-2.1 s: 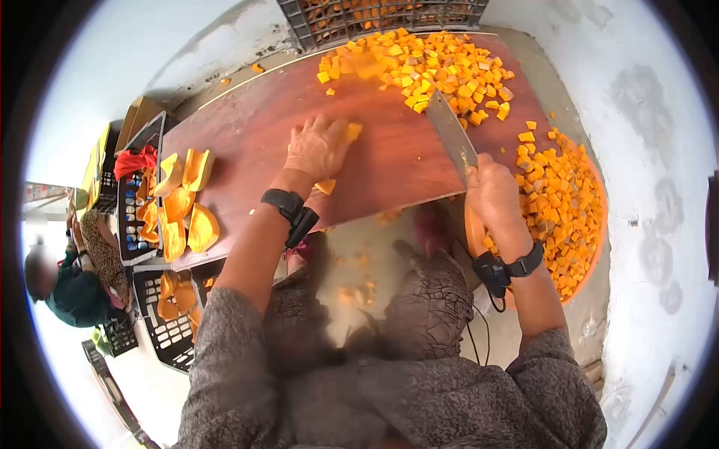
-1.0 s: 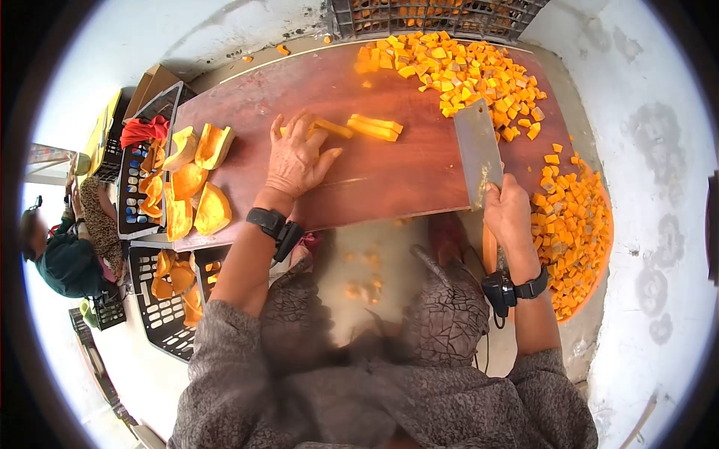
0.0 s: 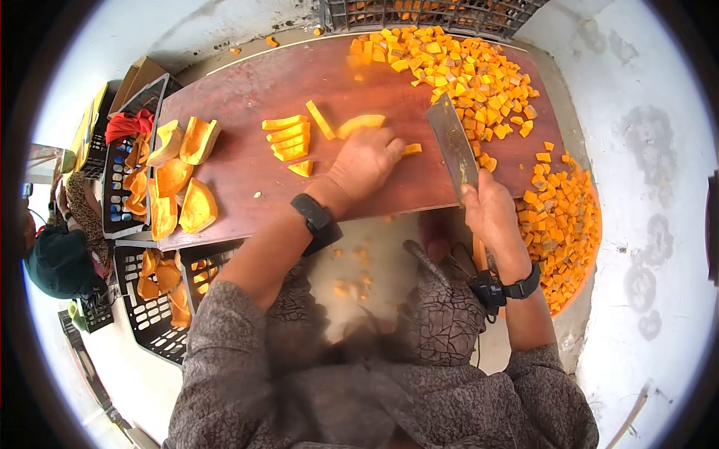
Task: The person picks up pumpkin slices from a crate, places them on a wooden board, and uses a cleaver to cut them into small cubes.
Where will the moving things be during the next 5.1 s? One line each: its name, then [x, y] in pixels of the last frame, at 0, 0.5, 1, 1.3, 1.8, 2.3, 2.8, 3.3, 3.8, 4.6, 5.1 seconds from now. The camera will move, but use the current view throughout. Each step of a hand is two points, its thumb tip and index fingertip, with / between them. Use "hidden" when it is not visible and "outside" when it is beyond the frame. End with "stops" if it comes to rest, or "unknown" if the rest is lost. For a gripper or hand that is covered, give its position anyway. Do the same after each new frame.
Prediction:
steel cleaver: [453, 146] [448, 141] [435, 151] [431, 150] [443, 125] [435, 146] [434, 141] [439, 120] [429, 142] [433, 136] [453, 141]
long pumpkin strip: [399, 152] [403, 158] [405, 160] [409, 160] [411, 162] [415, 158] [417, 157] [418, 154] [416, 156] hidden hidden
curved pumpkin strip: [361, 122] [361, 122] [361, 122] [361, 122] [361, 122] [361, 122] [361, 122] [361, 122] [361, 122] [363, 122] [392, 146]
left hand: [394, 158]/[397, 150] [389, 169]/[390, 153] [396, 171]/[395, 163] [400, 172]/[397, 166] [402, 169]/[398, 166] [405, 167]/[404, 163] [400, 167]/[402, 164] [401, 165]/[402, 162] [405, 164]/[410, 158] [367, 136]/[375, 119] [378, 144]/[392, 130]
right hand: [466, 187]/[476, 185] [470, 183]/[477, 181] [458, 191]/[467, 194] [452, 190]/[457, 188] [454, 162]/[463, 165] [459, 190]/[464, 189] [450, 179]/[460, 181] [452, 162]/[460, 164] [449, 184]/[460, 187] [455, 177]/[464, 181] [467, 186]/[473, 189]

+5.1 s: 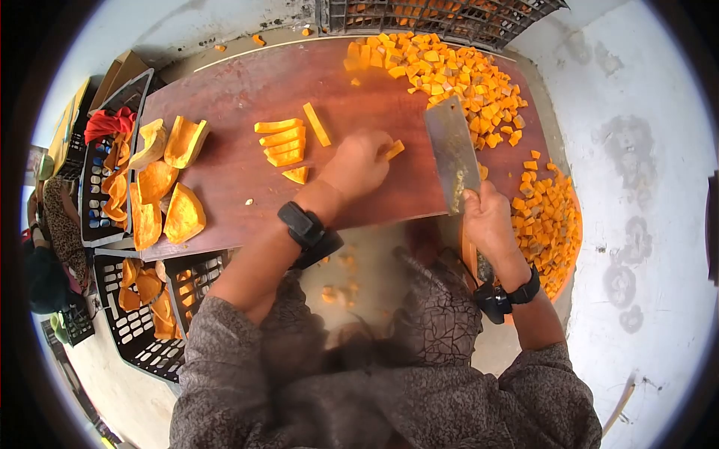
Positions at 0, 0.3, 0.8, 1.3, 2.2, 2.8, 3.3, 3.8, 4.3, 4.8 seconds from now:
steel cleaver: [453, 152] [420, 146] [411, 147] [418, 126] [409, 144] [412, 136] [408, 139] [403, 148] [421, 126] [432, 151]
straight pumpkin strip: [317, 125] [317, 125] [317, 125] [317, 125] [317, 125] [317, 125] [317, 125] [317, 125] [312, 117] [343, 114]
left hand: [379, 152]/[393, 138] [386, 158]/[386, 154] [377, 166]/[378, 154] [373, 166]/[379, 158] [385, 170]/[388, 164] [381, 175]/[387, 168] [386, 163]/[391, 155] [391, 161]/[394, 154] [359, 138]/[354, 127] [338, 131]/[345, 112]
right hand: [465, 195]/[471, 198] [444, 190]/[455, 192] [438, 191]/[445, 189] [433, 170]/[438, 167] [432, 189]/[440, 189] [432, 183]/[439, 181] [429, 184]/[441, 183] [424, 193]/[431, 192] [444, 168]/[449, 170] [447, 187]/[458, 189]

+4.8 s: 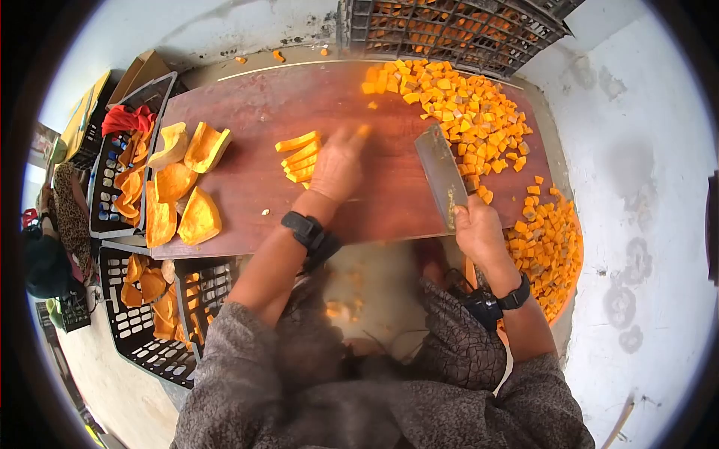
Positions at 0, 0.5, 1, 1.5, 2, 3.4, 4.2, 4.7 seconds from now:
steel cleaver: [442, 174] [429, 167] [440, 151] [417, 145] [411, 158] [421, 167] [434, 169] [435, 157]
straight pumpkin strip: [359, 135] [395, 170] [397, 173] [402, 177] [400, 177] hidden hidden hidden
pumpkin strip: [297, 141] [297, 141] [297, 141] [297, 141] [297, 141] [291, 135] [399, 180] [399, 181]
left hand: [355, 151]/[363, 134] [385, 179]/[388, 170] [382, 180]/[389, 172] [391, 183]/[395, 175] [391, 185]/[393, 180] [281, 140]/[288, 127] [389, 185]/[394, 175] [389, 188]/[394, 178]
right hand: [454, 208]/[464, 210] [453, 209]/[461, 209] [448, 192]/[454, 192] [431, 193]/[437, 192] [431, 205]/[438, 202] [436, 204]/[445, 206] [456, 213]/[463, 214] [442, 199]/[449, 200]

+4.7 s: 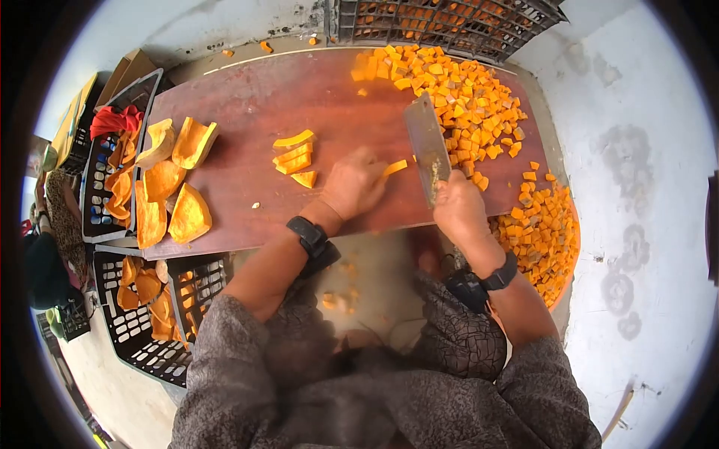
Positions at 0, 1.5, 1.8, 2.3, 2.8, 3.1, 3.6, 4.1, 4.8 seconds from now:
steel cleaver: [428, 144] [397, 154] [415, 156] [416, 152] [403, 146] [403, 154] [385, 138] [404, 150] [394, 153]
pumpkin strip: [293, 139] hidden [296, 139] [363, 159] [385, 169] [382, 170] [382, 170] [390, 170] [388, 170]
left hand: [382, 176]/[387, 166] [319, 132]/[329, 118] [282, 139]/[283, 127] [353, 153]/[357, 140] [373, 179]/[376, 163] [376, 178]/[378, 166] [369, 181]/[372, 176] [373, 184]/[379, 179] [376, 184]/[380, 178]
right hand: [437, 187]/[444, 187] [426, 195]/[436, 195] [435, 194]/[446, 195] [436, 190]/[447, 194] [429, 191]/[442, 192] [428, 197]/[441, 198] [409, 181]/[415, 183] [428, 194]/[434, 193] [418, 199]/[424, 199]

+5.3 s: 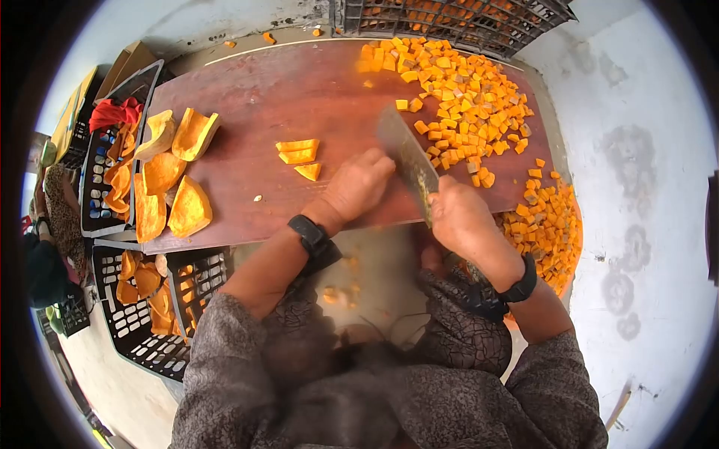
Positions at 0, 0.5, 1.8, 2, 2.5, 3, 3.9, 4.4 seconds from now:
steel cleaver: [408, 159] [410, 127] [408, 154] [394, 124] [394, 152] [397, 147] [402, 142] [380, 137]
short pumpkin strip: [297, 145] [297, 145] [385, 160] [387, 158] hidden hidden hidden hidden
short thick pumpkin strip: [298, 156] [298, 156] [298, 156] [298, 156] [298, 156] [324, 155] [367, 154] [374, 155]
left hand: [381, 174]/[391, 166] [369, 156]/[382, 146] [375, 167]/[377, 162] [375, 167]/[377, 163] [374, 167]/[380, 160] [328, 149]/[338, 138] [356, 165]/[357, 152] [367, 164]/[368, 160]
right hand: [435, 197]/[444, 196] [432, 169]/[439, 172] [434, 193]/[442, 193] [416, 172]/[423, 172] [421, 188]/[427, 187] [426, 182]/[434, 182] [431, 189]/[442, 188] [405, 181]/[411, 181]

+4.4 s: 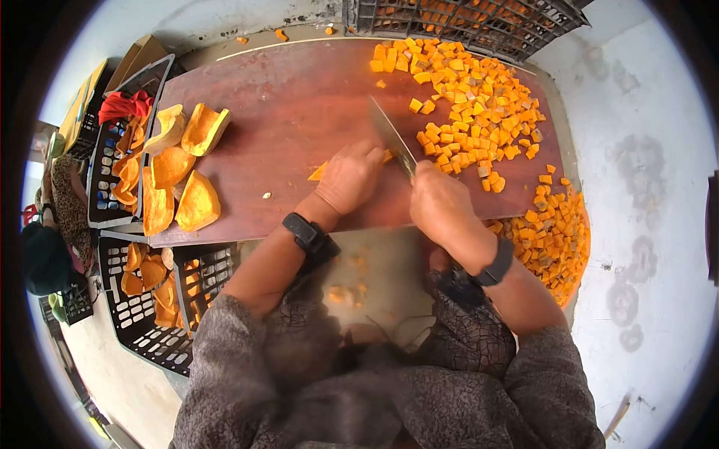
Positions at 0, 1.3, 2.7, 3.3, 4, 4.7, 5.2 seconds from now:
steel cleaver: [392, 138] [420, 128] [422, 140] [388, 131] [411, 170] [425, 155] [443, 147]
triangular pumpkin end piece: [319, 173] hidden [388, 162] hidden hidden hidden hidden
large pumpkin wedge: [198, 203] [198, 203] [198, 203] [198, 203] [198, 203] [201, 192] [202, 181]
left hand: [378, 165]/[379, 161] [348, 140]/[346, 126] [382, 168]/[386, 157] [385, 169]/[389, 168] [253, 153]/[258, 134] [191, 215]/[179, 211] [194, 202]/[180, 194]
right hand: [416, 183]/[421, 183] [435, 164]/[443, 165] [448, 184]/[458, 187] [411, 180]/[416, 180] [445, 195]/[450, 195] [450, 191]/[461, 187] [468, 184]/[476, 181]

